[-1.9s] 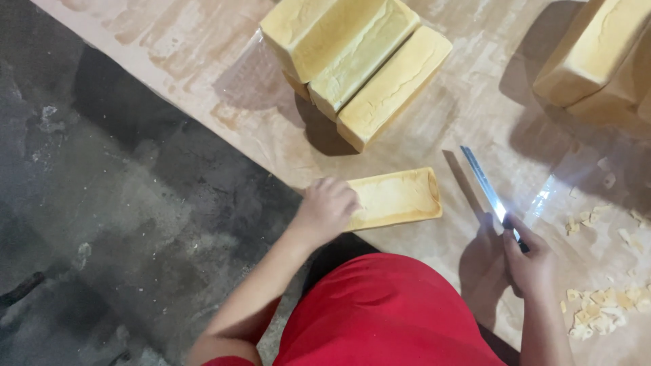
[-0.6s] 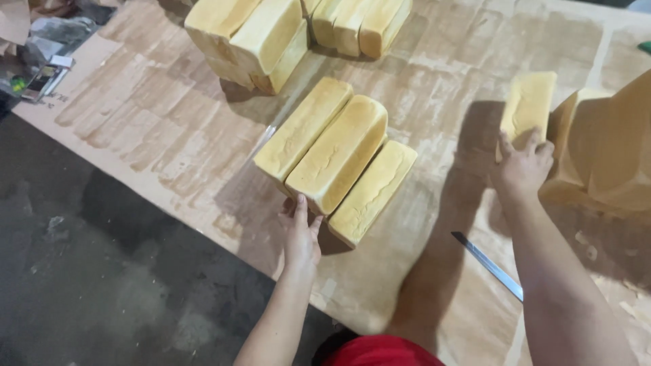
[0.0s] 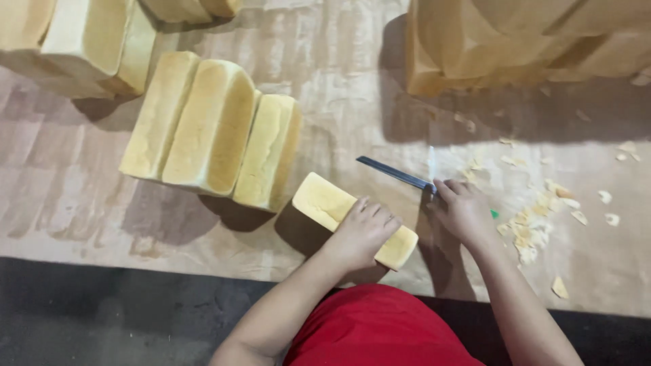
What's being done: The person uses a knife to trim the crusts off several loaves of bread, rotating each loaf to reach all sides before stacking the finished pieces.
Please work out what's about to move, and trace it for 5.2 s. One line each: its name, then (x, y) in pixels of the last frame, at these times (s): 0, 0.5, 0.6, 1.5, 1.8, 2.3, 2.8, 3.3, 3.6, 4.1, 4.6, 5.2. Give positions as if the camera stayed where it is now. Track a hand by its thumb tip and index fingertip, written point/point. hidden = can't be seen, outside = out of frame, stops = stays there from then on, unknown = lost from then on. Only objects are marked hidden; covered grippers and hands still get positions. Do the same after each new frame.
green-handled knife: (422, 184) (428, 249) (440, 261) (477, 251) (467, 285) (452, 261) (445, 243) (429, 210) (480, 197) (504, 185) (478, 216) (419, 290)
loaf of bread: (354, 221) (407, 246) (409, 251) (383, 243) (382, 243) (382, 252) (377, 257) (381, 269) (344, 269) (305, 261) (367, 248) (395, 252)
left hand: (385, 263)/(404, 215) (399, 282)/(381, 206) (403, 290)/(390, 214) (378, 281)/(356, 210) (377, 280)/(355, 213) (374, 289)/(357, 222) (370, 293)/(352, 223) (371, 300)/(355, 232) (342, 303)/(319, 243) (282, 302)/(254, 251) (366, 287)/(341, 201) (385, 289)/(362, 217)
right hand: (431, 206)/(433, 183) (464, 278)/(450, 248) (459, 285)/(444, 256) (507, 283)/(504, 259) (485, 301)/(472, 276) (476, 278)/(464, 257) (474, 270)/(466, 249) (433, 255)/(431, 234) (449, 201)/(450, 190) (470, 197)/(464, 181) (467, 246)/(461, 221) (449, 277)/(440, 256)

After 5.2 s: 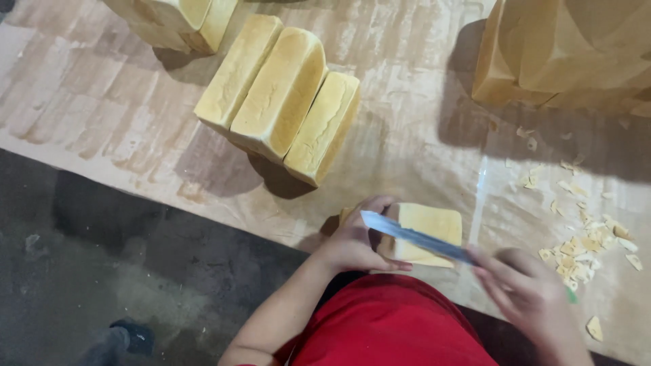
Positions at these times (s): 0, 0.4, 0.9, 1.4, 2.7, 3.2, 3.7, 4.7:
green-handled knife: (456, 252) (444, 261) (431, 240) (512, 247) (466, 211) stops
loaf of bread: (422, 235) (424, 230) (423, 238) (416, 240) (320, 216) (323, 218) (330, 221) (317, 90)
stack of bread loaves: (279, 105) (279, 105) (279, 105) (279, 105) (279, 105) (279, 105) (279, 105) (273, 92)
left hand: (404, 271)/(393, 198) (403, 267)/(393, 196) (404, 274)/(392, 205) (399, 277)/(392, 208) (305, 270)/(262, 226) (311, 267)/(263, 229) (311, 266)/(267, 228) (274, 152)/(260, 141)
right hand: (473, 268)/(468, 244) (458, 270)/(451, 248) (463, 260)/(459, 239) (509, 263)/(509, 242) (380, 200)/(376, 183) (388, 171)/(385, 165) (367, 176)/(371, 172) (317, 103)/(346, 80)

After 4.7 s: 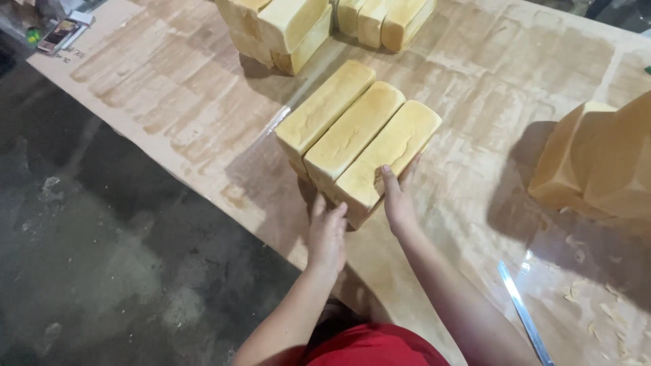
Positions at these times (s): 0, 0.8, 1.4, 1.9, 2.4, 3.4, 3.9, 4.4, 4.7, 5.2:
green-handled knife: (526, 318) (526, 318) (526, 318) (526, 318) (526, 318) (526, 318) (565, 326) (546, 261) (620, 307) outside
loaf of bread: (354, 130) (335, 163) (180, 50) outside outside hidden hidden hidden hidden hidden
loaf of bread: (390, 156) (384, 178) (220, 61) outside outside hidden hidden hidden hidden hidden
stack of bread loaves: (354, 147) (337, 171) (183, 61) outside outside hidden hidden hidden hidden hidden
loaf of bread: hidden hidden hidden hidden hidden (559, 119) (383, 206) (482, 282) (456, 270) (496, 282)
left hand: (337, 202)/(322, 185) (250, 175)/(265, 175) (137, 71)/(151, 72) outside (229, 55)/(222, 48) (347, 229)/(360, 184) (387, 237)/(417, 207) (464, 312)/(471, 240) (473, 300)/(474, 235) (593, 315)/(603, 247)
right hand: (389, 169)/(418, 154) (375, 191)/(368, 186) (227, 71)/(227, 70) (229, 14)/(233, 16) (329, 138)/(348, 123) (507, 177)/(516, 165) (557, 358)/(584, 356) (532, 296)/(533, 286) outside/(645, 344) outside

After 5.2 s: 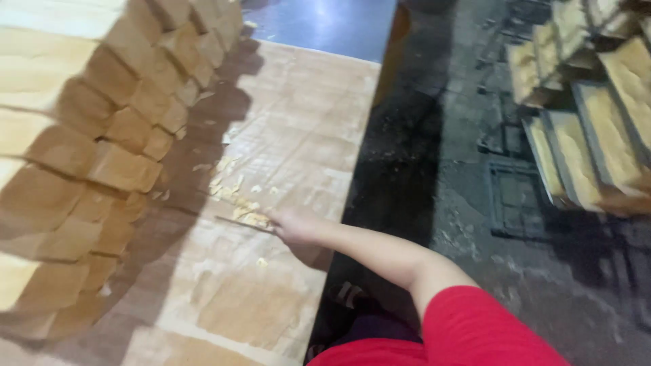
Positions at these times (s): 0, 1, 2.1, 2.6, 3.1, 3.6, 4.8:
green-handled knife: (262, 228) outside outside (192, 289) outside (232, 315) (256, 265)
left hand: (217, 342)/(146, 339) outside outside outside outside outside outside
right hand: (268, 230)/(257, 220) (266, 330)/(233, 344) (227, 359)/(206, 363) (210, 286)/(193, 282) (271, 322)/(242, 330) (278, 286)/(257, 281) (275, 269)/(261, 270)

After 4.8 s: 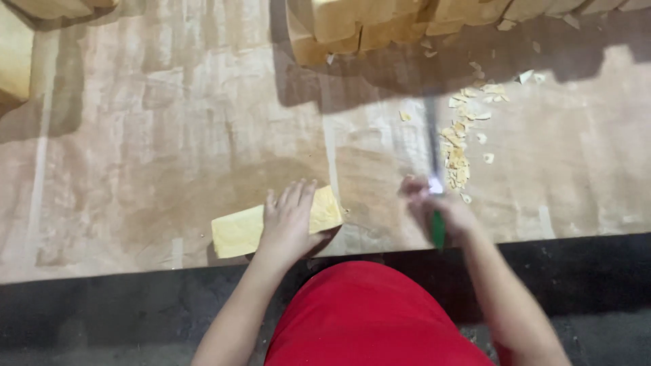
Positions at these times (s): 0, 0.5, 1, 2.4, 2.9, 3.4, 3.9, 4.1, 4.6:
green-handled knife: (435, 178) (466, 156) (376, 203) (375, 194) (439, 162) (352, 196) (398, 174) (408, 182) (363, 160)
loaf of bread: (277, 223) (284, 218) (339, 184) (317, 190) (305, 192) (293, 200) (282, 178) (265, 222) (279, 202)
left hand: (320, 236)/(306, 181) (247, 244)/(217, 196) (339, 226)/(309, 157) (317, 230)/(289, 170) (310, 234)/(280, 175) (310, 214)/(289, 153) (256, 215)/(250, 181) (226, 234)/(209, 199) (246, 246)/(215, 208)
right hand: (431, 194)/(421, 180) (452, 188)/(437, 171) (410, 222)/(396, 195) (406, 215)/(395, 196) (445, 185)/(442, 167) (376, 223)/(371, 197) (389, 190)/(386, 171) (394, 203)/(388, 189) (360, 178)/(352, 167)

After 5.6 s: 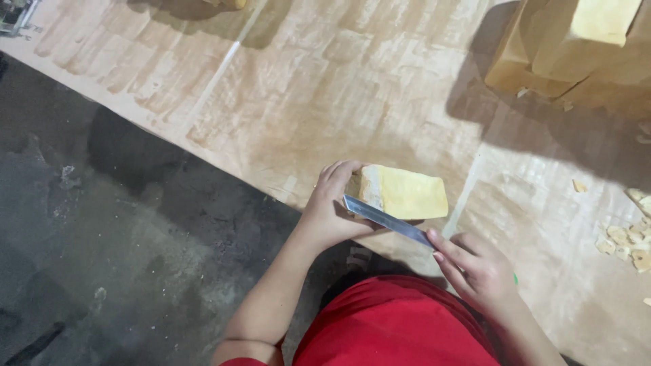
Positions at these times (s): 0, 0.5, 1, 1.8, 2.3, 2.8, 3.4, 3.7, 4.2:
green-handled knife: (419, 236) (383, 198) (438, 185) (524, 172) (428, 232) (396, 213) (438, 192) (435, 194) (428, 250)
loaf of bread: (403, 194) (391, 189) (360, 194) (334, 177) (358, 173) (376, 191) (365, 181) (365, 180) (357, 181)
left hand: (389, 227)/(365, 165) (373, 225)/(350, 170) (323, 207)/(312, 174) (302, 199)/(286, 184) (354, 225)/(326, 170) (339, 208)/(336, 191) (332, 181)/(330, 182) (314, 174)/(310, 175) (320, 254)/(326, 230)
right hand: (431, 250)/(422, 226) (405, 222)/(396, 199) (430, 194)/(427, 191) (500, 181)/(497, 174) (443, 245)/(435, 226) (405, 225)/(394, 207) (450, 209)/(447, 190) (449, 212)/(445, 192) (445, 264)/(421, 236)

